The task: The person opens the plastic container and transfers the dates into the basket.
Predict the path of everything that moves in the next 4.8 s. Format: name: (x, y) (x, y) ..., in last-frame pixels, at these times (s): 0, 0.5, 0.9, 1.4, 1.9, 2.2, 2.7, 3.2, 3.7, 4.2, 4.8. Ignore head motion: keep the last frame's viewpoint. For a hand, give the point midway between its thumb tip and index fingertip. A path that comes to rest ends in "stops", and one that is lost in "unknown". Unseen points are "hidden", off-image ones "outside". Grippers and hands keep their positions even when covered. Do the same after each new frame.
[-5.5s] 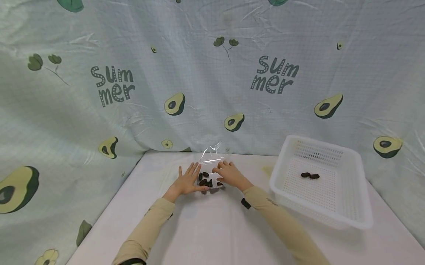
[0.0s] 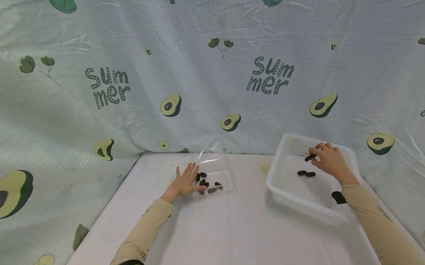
dark brown date: (310, 158) (312, 164) (314, 165) (312, 175) stops
right hand: (310, 157) (311, 164) (313, 165) (313, 165) (309, 164) (298, 161) (272, 162) (244, 171) (223, 173) (208, 172) (203, 174)

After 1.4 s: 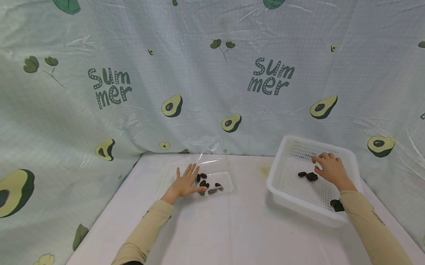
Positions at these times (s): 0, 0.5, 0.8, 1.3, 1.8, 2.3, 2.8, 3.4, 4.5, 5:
right hand: (313, 166) (309, 165) (298, 162) (272, 163) (244, 172) (223, 174) (208, 172) (203, 174) (202, 177) (207, 173)

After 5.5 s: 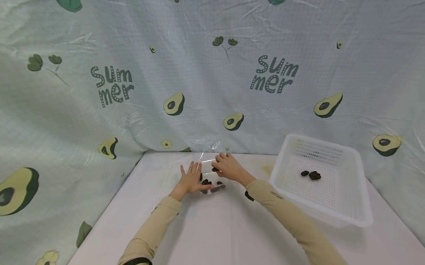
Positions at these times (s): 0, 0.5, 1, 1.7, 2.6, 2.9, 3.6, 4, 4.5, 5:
dark brown date: (215, 169) (222, 172) (245, 174) (281, 169) (316, 159) (322, 161) (325, 164) (312, 170) (296, 176) (296, 176)
right hand: (213, 169) (221, 171) (243, 173) (277, 169) (311, 160) (320, 163) (323, 164) (322, 164) (319, 163) (301, 163)

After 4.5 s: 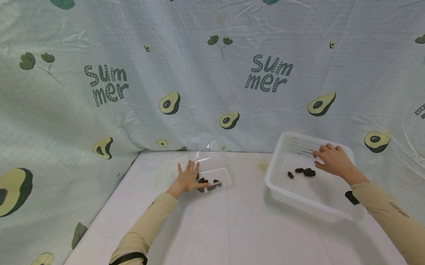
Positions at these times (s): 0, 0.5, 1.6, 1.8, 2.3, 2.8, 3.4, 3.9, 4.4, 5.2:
dark brown date: (198, 176) (198, 176) (198, 176) (198, 176) (198, 176) (198, 176) (197, 175) (199, 174) (202, 172) (216, 166)
right hand: (313, 161) (295, 160) (232, 169) (222, 171) (204, 172) (195, 174) (195, 176) (196, 175) (199, 173) (214, 166)

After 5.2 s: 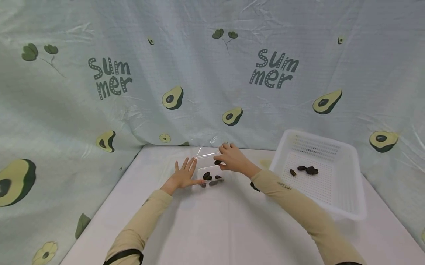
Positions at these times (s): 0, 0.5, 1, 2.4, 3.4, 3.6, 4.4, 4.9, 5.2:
dark brown date: (218, 163) (236, 160) (267, 154) (317, 156) (310, 181) stops
right hand: (215, 162) (233, 159) (265, 154) (314, 155) (312, 162) (313, 162) (288, 155) (252, 157) (231, 159)

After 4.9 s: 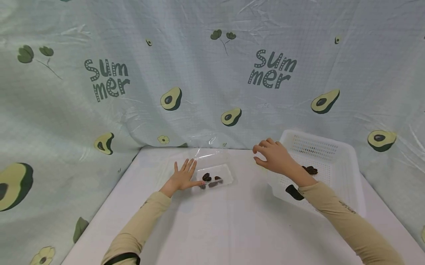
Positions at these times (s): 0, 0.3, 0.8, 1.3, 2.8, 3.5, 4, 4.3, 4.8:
dark brown date: (206, 176) (206, 176) (206, 176) (206, 176) (206, 176) (216, 168) (234, 170) (247, 172) (273, 165)
right hand: (252, 157) (232, 159) (211, 164) (205, 173) (204, 174) (214, 166) (231, 167) (244, 169) (271, 163)

